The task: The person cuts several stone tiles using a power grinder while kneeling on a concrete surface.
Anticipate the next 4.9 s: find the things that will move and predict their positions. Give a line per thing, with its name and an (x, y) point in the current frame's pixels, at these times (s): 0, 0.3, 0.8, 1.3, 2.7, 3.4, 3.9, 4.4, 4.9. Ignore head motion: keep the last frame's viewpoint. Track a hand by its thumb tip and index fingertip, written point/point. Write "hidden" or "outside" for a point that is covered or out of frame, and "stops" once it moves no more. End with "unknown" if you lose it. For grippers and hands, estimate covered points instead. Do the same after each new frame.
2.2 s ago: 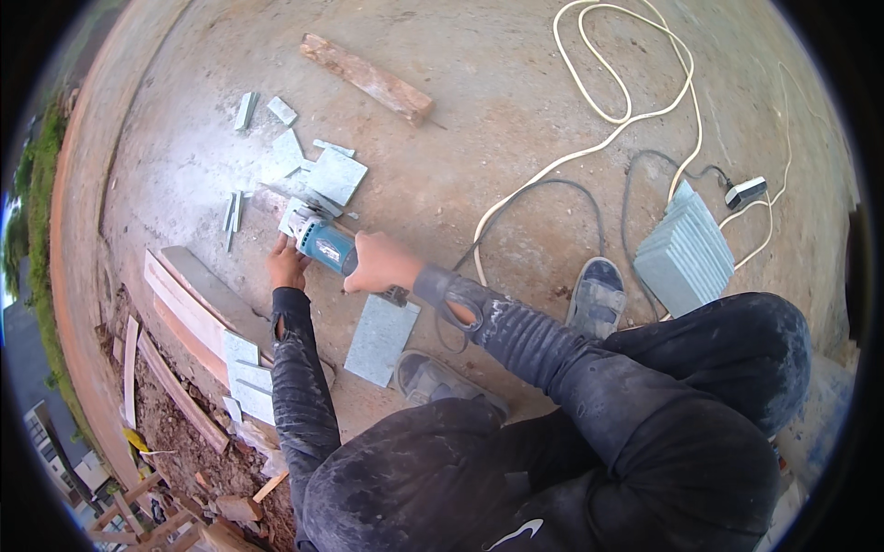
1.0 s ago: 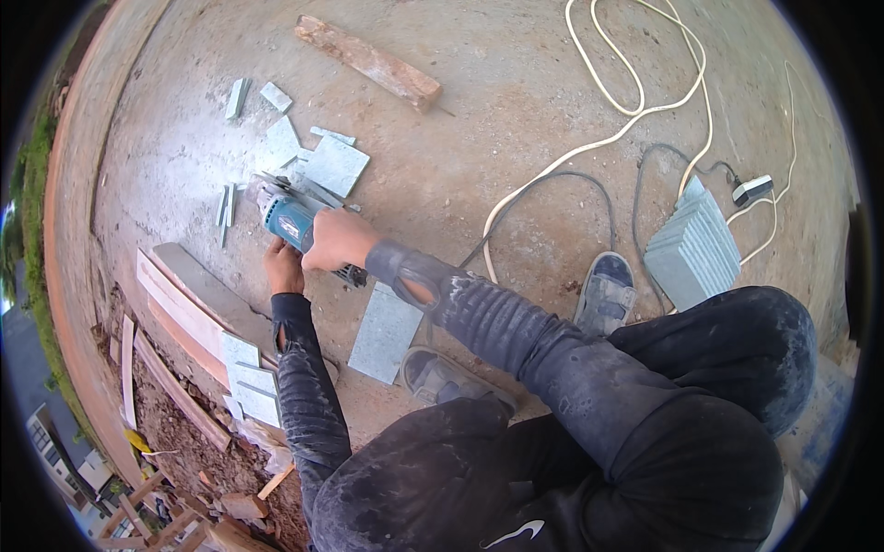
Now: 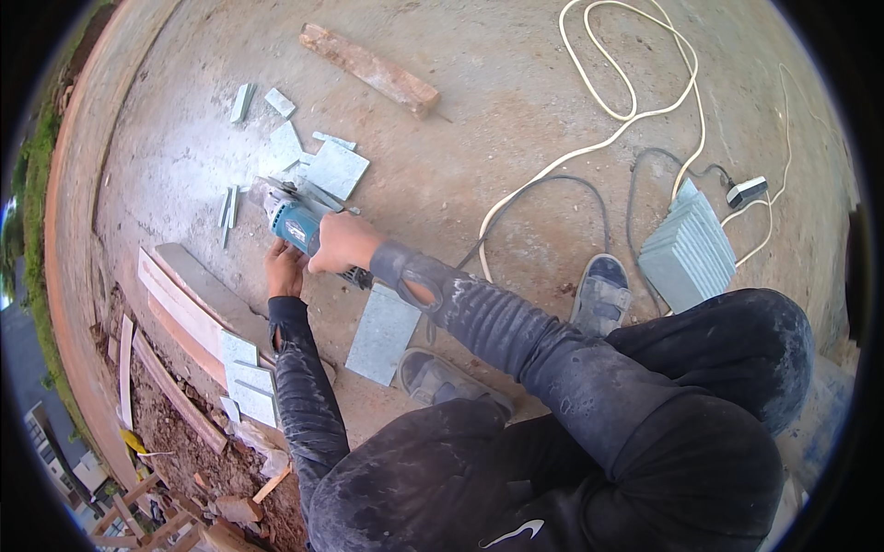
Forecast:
teal angle grinder: (305, 233) (310, 236) (322, 240) (318, 237) (383, 174) (373, 179) (409, 159) (481, 145) (464, 144)
square pale green stone tile: hidden hidden (289, 221) (286, 217) (281, 263) (269, 386) (263, 404) (255, 402) (255, 402)
square pale green stone tile: (337, 170) (337, 170) (337, 170) (337, 170) (337, 170) (337, 170) (337, 170) (351, 170) (305, 181)
left hand: (294, 241)/(294, 225) (294, 242)/(294, 226) (294, 239)/(288, 222) (292, 239)/(290, 223) (271, 299)/(253, 283) (263, 413)/(253, 404) (233, 395)/(221, 391) (348, 185)/(366, 146) (291, 180)/(288, 178)
right hand: (323, 267)/(335, 242) (328, 270)/(342, 244) (340, 274)/(352, 249) (335, 274)/(348, 250) (390, 216)/(399, 195) (388, 215)/(397, 203) (415, 201)/(423, 186) (481, 187)/(488, 177) (464, 187)/(472, 176)

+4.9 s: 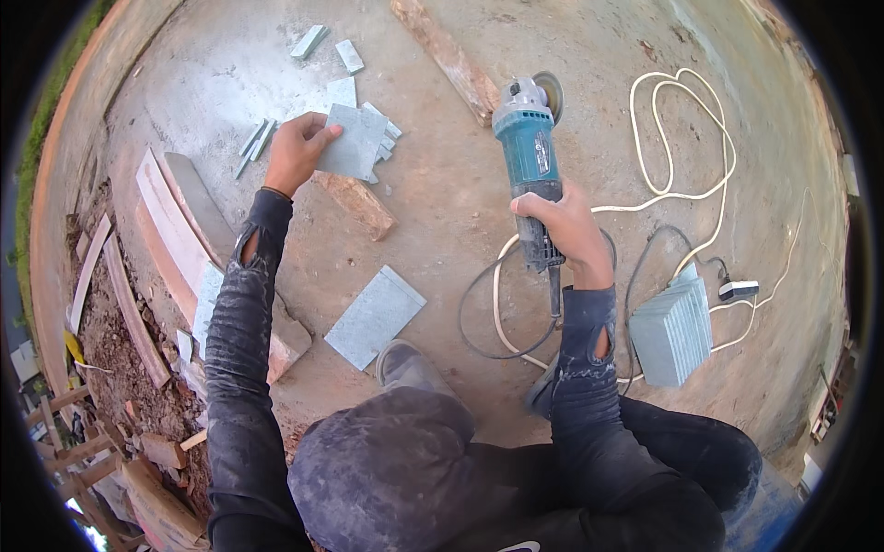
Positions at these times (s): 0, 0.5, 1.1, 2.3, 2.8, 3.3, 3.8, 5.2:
teal angle grinder: (532, 166) (376, 180) (336, 187) (340, 197) (346, 203) (352, 209) (343, 198) (359, 210)
square pale green stone tile: (351, 141) (336, 188) hidden hidden hidden hidden hidden (320, 183)
left hand: (340, 134)/(336, 131) (326, 192)/(322, 189) (318, 204)/(316, 187) stops
right hand: (520, 204)/(526, 197) (383, 222)/(406, 197) (340, 224)/(363, 197) (345, 236)/(369, 208) unknown

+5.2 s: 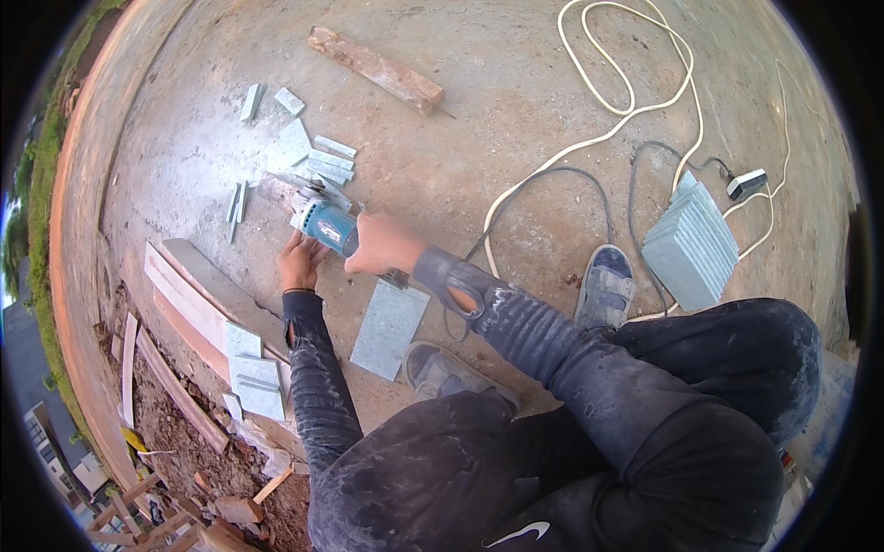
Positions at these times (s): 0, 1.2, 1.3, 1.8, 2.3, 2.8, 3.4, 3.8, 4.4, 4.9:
teal angle grinder: (338, 233) (342, 237) (344, 236) (352, 242) (340, 234) (339, 203) (389, 160) stops
square pale green stone tile: (305, 222) (308, 218) (308, 218) (310, 214) (307, 218) (317, 226) (254, 313) (248, 408) (240, 421) (264, 394)
left hand: (308, 239)/(307, 223) (309, 236)/(305, 222) (309, 236)/(305, 222) (309, 233)/(305, 221) (308, 237)/(305, 222) (311, 243)/(304, 232) (259, 343)/(248, 333) (257, 412)/(241, 386) (250, 419)/(237, 388) (260, 416)/(254, 410)
right hand: (358, 266)/(369, 236) (360, 270)/(375, 239) (361, 271)/(378, 239) (372, 278)/(386, 245) (357, 270)/(371, 241) (354, 240)/(371, 214) (399, 195)/(407, 182) (402, 189)/(410, 180) stops

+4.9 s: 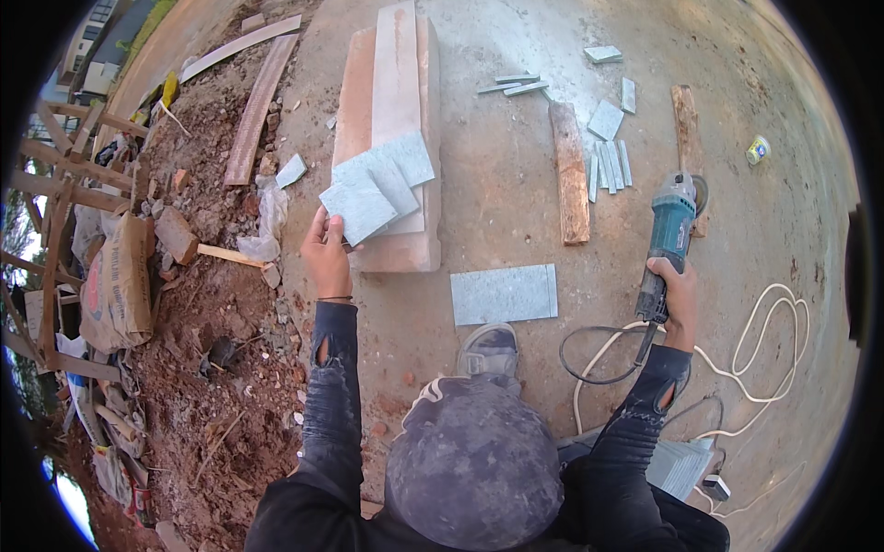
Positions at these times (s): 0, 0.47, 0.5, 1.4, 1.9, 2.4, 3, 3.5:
teal angle grinder: (670, 240) (670, 239) (670, 239) (672, 243) (667, 249) (674, 253) (674, 259) (655, 251)
long rectangular stone tile: (504, 294) (504, 294) (504, 294) (504, 294) (512, 295) (513, 295) (552, 202) (547, 204)
left hand: (335, 216)/(329, 203) (335, 218)/(328, 210) (336, 218)/(329, 212) (370, 198)/(328, 170) (486, 310)/(483, 271) (490, 286)/(486, 274) (541, 175)/(535, 169) (504, 190)/(503, 188)
right hand: (656, 260)/(656, 261) (655, 261)/(655, 262) (655, 260)/(655, 262) (656, 265)/(656, 266) (650, 269)/(650, 268) (657, 273)/(656, 270) (653, 283)/(656, 281) (636, 277)/(639, 272)

